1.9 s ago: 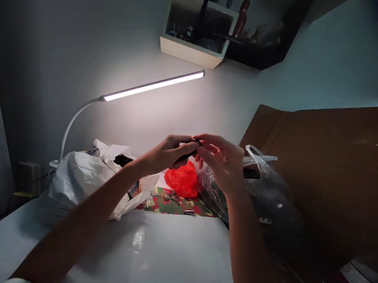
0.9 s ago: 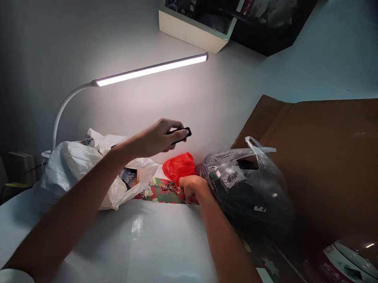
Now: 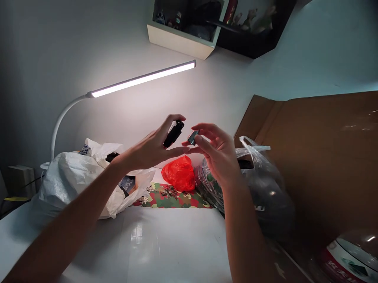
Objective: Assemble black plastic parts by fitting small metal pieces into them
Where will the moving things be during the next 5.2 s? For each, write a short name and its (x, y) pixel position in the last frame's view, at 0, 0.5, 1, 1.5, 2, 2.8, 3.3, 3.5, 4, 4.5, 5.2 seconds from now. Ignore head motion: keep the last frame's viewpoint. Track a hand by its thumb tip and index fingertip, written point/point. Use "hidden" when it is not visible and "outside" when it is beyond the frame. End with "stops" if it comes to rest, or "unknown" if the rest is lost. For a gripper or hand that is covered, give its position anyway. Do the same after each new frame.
black plastic housing: (174, 134) (176, 137) (176, 137) (176, 136) (177, 137) (178, 138) (179, 147) (180, 148) (177, 146) (177, 142) (172, 148)
small shiny metal clip: (193, 137) (183, 141) (182, 137) (182, 137) (184, 142) (184, 144) (186, 153) (187, 154) (185, 152) (185, 145) (192, 141)
left hand: (191, 148)/(188, 122) (188, 140)/(186, 127) (187, 135)/(183, 137) (184, 136)/(178, 142) (186, 142)/(178, 141) (185, 147)/(179, 141) (183, 160)/(181, 153) (187, 162)/(184, 155) (182, 156)/(176, 153) (188, 144)/(178, 149) (183, 148)/(175, 151)
right hand: (193, 136)/(192, 129) (183, 137)/(188, 127) (186, 133)/(185, 128) (198, 127)/(182, 130) (190, 132)/(184, 130) (192, 136)/(187, 130) (196, 145)/(193, 146) (195, 149)/(195, 153) (187, 144)/(193, 152) (188, 143)/(180, 137) (186, 144)/(190, 140)

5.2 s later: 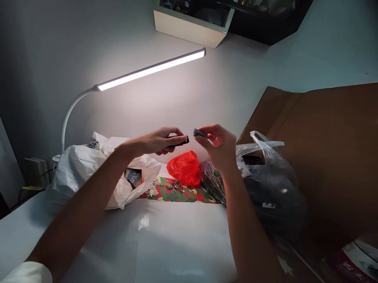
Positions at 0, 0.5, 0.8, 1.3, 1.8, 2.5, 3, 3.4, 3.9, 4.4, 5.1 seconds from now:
black plastic housing: (178, 141) (175, 134) (176, 136) (178, 140) (178, 134) (165, 116) (177, 125) (180, 128) (182, 131) (185, 141) (183, 146)
small shiny metal clip: (200, 134) hidden hidden hidden (163, 190) stops
left hand: (191, 141)/(182, 145) (183, 137)/(178, 135) (186, 143)/(178, 135) (183, 143)/(181, 142) (179, 138)/(182, 135) (170, 114)/(172, 121) (179, 128)/(179, 124) (179, 133)/(179, 130) (185, 133)/(181, 134) (196, 140)/(187, 149) (204, 141)/(192, 150)
right hand: (194, 137)/(197, 133) (172, 191)/(170, 189) (161, 192)/(163, 190) (163, 184)/(161, 186) (158, 185)/(161, 186) (192, 137)/(193, 138) (191, 135)/(193, 135) (194, 134)/(198, 128) (193, 133)/(195, 128) (189, 142)/(190, 137) (188, 145)/(189, 137)

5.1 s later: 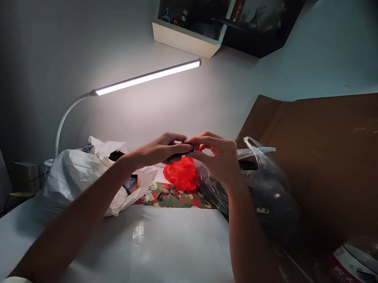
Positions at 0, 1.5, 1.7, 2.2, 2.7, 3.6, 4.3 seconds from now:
black plastic housing: (180, 153) (181, 154) (182, 151) (180, 147) (181, 155) (179, 148) (184, 145)
left hand: (200, 148)/(188, 156) (198, 150)/(183, 162) (198, 150)/(186, 162) (194, 153)/(177, 159) (195, 163)/(174, 170) (188, 159)/(172, 161) (190, 154)/(187, 147)
right hand: (184, 151)/(185, 144) (185, 153)/(187, 144) (186, 152)/(187, 144) (188, 150)/(187, 148) (190, 157)/(195, 162) (192, 150)/(190, 153) (197, 145)/(196, 147)

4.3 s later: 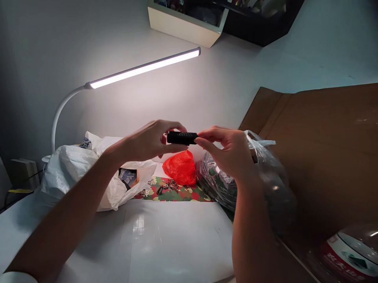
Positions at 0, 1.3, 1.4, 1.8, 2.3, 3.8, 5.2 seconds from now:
black plastic housing: (182, 138) (242, 147) (237, 146) (196, 153) (198, 152) (195, 140) (190, 135)
left hand: (187, 148)/(184, 141) (64, 86)/(136, 83) (128, 81)/(155, 99) (198, 153)/(203, 142) (200, 164)/(202, 151) (198, 149)/(196, 140) (191, 145)/(190, 136)
right hand: (194, 138)/(194, 140) (246, 139)/(251, 139) (240, 140)/(246, 138) (207, 153)/(203, 143) (207, 153)/(209, 149) (204, 143)/(200, 144) (196, 137)/(196, 140)

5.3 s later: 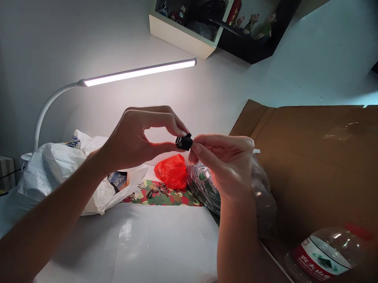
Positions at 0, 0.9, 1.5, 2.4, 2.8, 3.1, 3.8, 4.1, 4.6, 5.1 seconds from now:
left hand: (186, 152)/(185, 142) (185, 148)/(179, 140) (188, 149)/(181, 147) (191, 144)/(174, 144) (193, 144)/(176, 141) (186, 142)/(178, 139) (186, 146)/(176, 143) (186, 148)/(176, 145) (188, 145)/(176, 143) (184, 144)/(175, 142)
right hand: (189, 144)/(189, 148) (188, 141)/(191, 142) (187, 143)/(188, 145) (187, 141)/(190, 140) (193, 137)/(197, 140) (194, 135)/(193, 136) (189, 142)/(191, 141) (186, 143)/(187, 142) (187, 141)/(188, 140) (190, 136)/(189, 138)

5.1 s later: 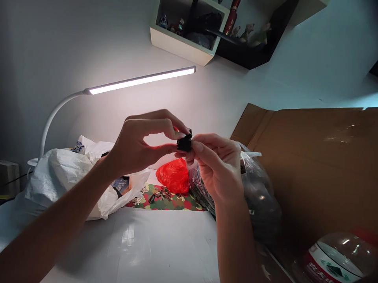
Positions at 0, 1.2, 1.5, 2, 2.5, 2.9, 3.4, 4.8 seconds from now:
black plastic housing: (184, 143) (181, 147) (180, 148) (182, 148) (184, 147) (187, 142) (186, 142) (194, 145)
left hand: (186, 149)/(177, 148) (183, 153)/(175, 151) (185, 155)/(176, 154) (186, 155)/(177, 154) (188, 151)/(176, 151) (193, 156)/(180, 145) (192, 154)/(183, 143) (186, 136)/(179, 132)
right hand: (191, 142)/(190, 143) (187, 146)/(188, 145) (185, 148)/(186, 147) (186, 149)/(186, 146) (187, 148)/(186, 146) (195, 140)/(195, 144) (198, 139)/(197, 146) (196, 150)/(196, 138)

